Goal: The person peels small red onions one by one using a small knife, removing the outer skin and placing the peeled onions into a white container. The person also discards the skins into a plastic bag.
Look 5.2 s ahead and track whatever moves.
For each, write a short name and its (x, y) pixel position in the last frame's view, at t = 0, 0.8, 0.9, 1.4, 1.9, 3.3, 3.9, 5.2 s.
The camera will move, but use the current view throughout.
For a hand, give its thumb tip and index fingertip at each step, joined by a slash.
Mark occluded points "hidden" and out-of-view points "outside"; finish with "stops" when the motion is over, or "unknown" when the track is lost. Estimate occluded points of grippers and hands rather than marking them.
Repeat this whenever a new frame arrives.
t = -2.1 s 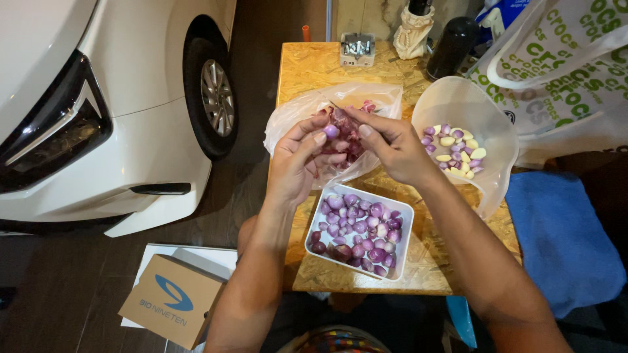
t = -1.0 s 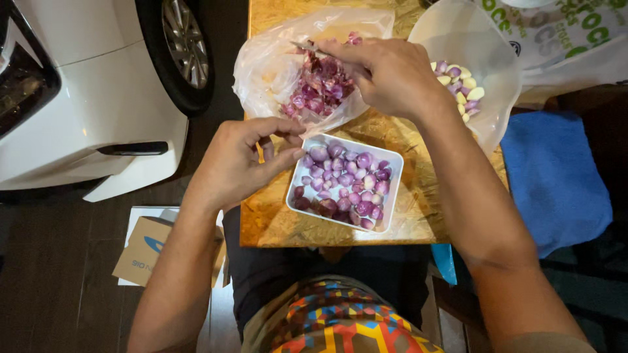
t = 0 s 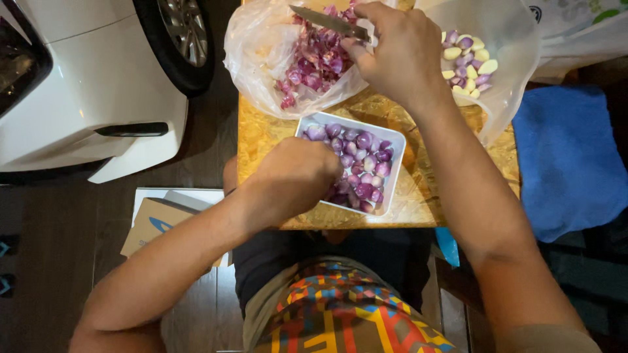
small knife: (336, 24) (347, 69) (355, 112) (334, 27) (356, 25) (315, 28) (337, 7) (333, 17)
small red onion: hidden (277, 134) (262, 145) (273, 99) (305, 39) (314, 41) (309, 37) (316, 23)
left hand: (325, 175)/(320, 178) (273, 150)/(281, 120) (256, 153)/(271, 129) (276, 116)/(274, 85) (304, 43)/(311, 22) (315, 50)/(328, 27) (293, 37)/(308, 23) (303, 25)/(309, 2)
right hand: (348, 45)/(355, 11) (349, 118)/(337, 106) (344, 143)/(338, 129) (329, 62)/(325, 44) (347, 44)/(340, 8) (340, 49)/(323, 14) (357, 26)/(336, 11) (346, 33)/(328, 3)

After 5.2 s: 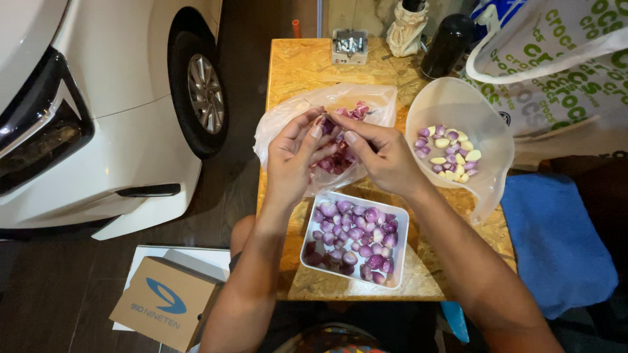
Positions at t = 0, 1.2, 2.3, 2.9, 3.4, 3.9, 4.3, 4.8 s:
small knife: (339, 126) (340, 116) (346, 111) (359, 127) (352, 111) (355, 123) (350, 116) (325, 137)
small red onion: (325, 126) (317, 127) (337, 133) (327, 134) (315, 127) (312, 136) (316, 130) (320, 134)
left hand: (316, 129)/(320, 112) (308, 135)/(313, 117) (327, 136)/(336, 119) (329, 142)/(329, 116) (307, 132)/(313, 111) (299, 128)/(314, 118) (305, 133)/(319, 115) (310, 134)/(329, 127)
right hand: (348, 137)/(335, 116) (354, 130)/(340, 113) (363, 123)/(343, 120) (360, 143)/(350, 100) (368, 127)/(351, 116) (349, 133)/(344, 121) (358, 127)/(353, 98) (344, 151)/(331, 119)

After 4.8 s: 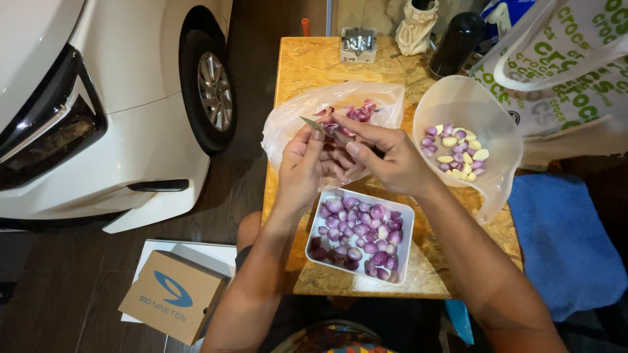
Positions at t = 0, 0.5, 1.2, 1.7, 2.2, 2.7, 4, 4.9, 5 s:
small knife: (332, 134) (327, 134) (348, 132) (352, 126) (352, 118) (329, 138) (349, 121) (359, 120) (350, 117)
small red onion: (327, 131) (328, 133) (329, 139) (327, 140) (313, 129) (325, 127) (318, 134) (326, 129) (322, 132)
left hand: (317, 131)/(336, 125) (323, 138)/(336, 123) (317, 137)/(339, 124) (315, 133)/(332, 128) (298, 125)/(322, 109) (309, 136)/(328, 115) (313, 137)/(325, 122) (319, 134)/(326, 118) (315, 131)/(324, 121)
right hand: (350, 149)/(338, 116) (347, 147)/(336, 120) (367, 138)/(344, 137) (372, 131)/(370, 154) (368, 131)/(352, 110) (347, 152)/(334, 119) (370, 133)/(352, 137) (364, 138)/(370, 99) (360, 133)/(349, 106)

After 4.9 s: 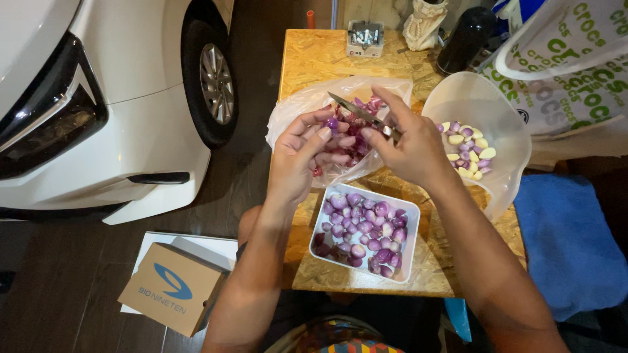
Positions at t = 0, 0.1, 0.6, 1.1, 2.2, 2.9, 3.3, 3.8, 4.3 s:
small knife: (365, 116) (357, 112) (372, 114) (379, 126) (328, 136) (342, 122) (338, 124) (337, 131) (341, 119)
small red onion: (331, 125) (326, 128) (338, 132) (350, 136) (328, 126) (332, 130) (330, 127) (327, 132) (328, 126)
left hand: (324, 130)/(331, 113) (320, 127)/(329, 116) (330, 136)/(335, 126) (339, 139)/(347, 128) (314, 127)/(327, 112) (319, 129)/(330, 117) (332, 136)/(333, 114) (330, 145)/(328, 122) (324, 133)/(336, 120)
right hand: (369, 135)/(376, 94) (366, 129)/(356, 101) (358, 137)/(352, 119) (354, 144)/(352, 124) (350, 154)/(338, 114) (364, 141)/(343, 120) (366, 139)/(347, 122) (362, 151)/(345, 115) (360, 139)/(342, 119)

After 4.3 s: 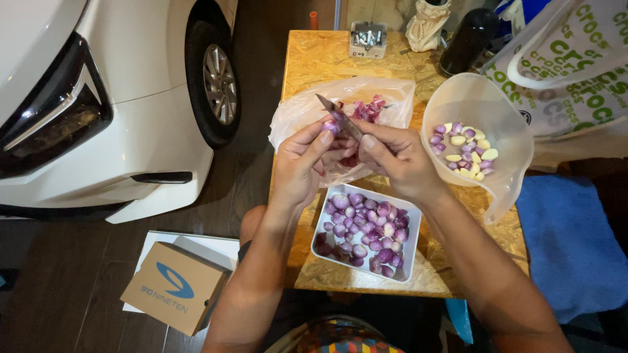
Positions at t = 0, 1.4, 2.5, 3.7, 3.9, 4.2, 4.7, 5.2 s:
left hand: (327, 134)/(339, 121) (330, 136)/(330, 122) (332, 139)/(340, 124) (335, 140)/(330, 113) stops

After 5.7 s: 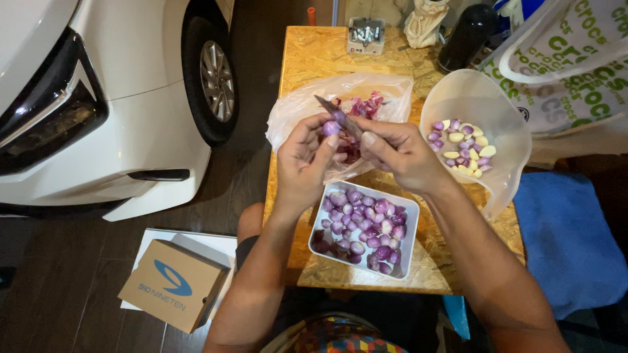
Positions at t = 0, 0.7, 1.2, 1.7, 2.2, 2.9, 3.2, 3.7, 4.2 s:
small knife: (344, 120) (352, 111) (364, 116) (355, 129) (353, 126) (348, 125) (344, 124) (352, 121) (354, 122)
small red onion: (331, 128) (319, 125) (377, 192) hidden hidden hidden hidden hidden hidden
left hand: (333, 138)/(334, 116) (303, 127)/(324, 110) (371, 202)/(378, 172) (318, 228)/(310, 233) (340, 221)/(348, 202) (330, 233)/(318, 234) (336, 218)/(328, 223) (314, 209)/(321, 204) (325, 227)/(319, 231)
right hand: (366, 139)/(347, 119) (367, 132)/(353, 109) (373, 127)/(379, 120) (362, 139)/(373, 126) (368, 139)/(370, 114) (364, 135)/(368, 106) (360, 139)/(370, 106) (365, 139)/(380, 105) (369, 150)/(388, 109)

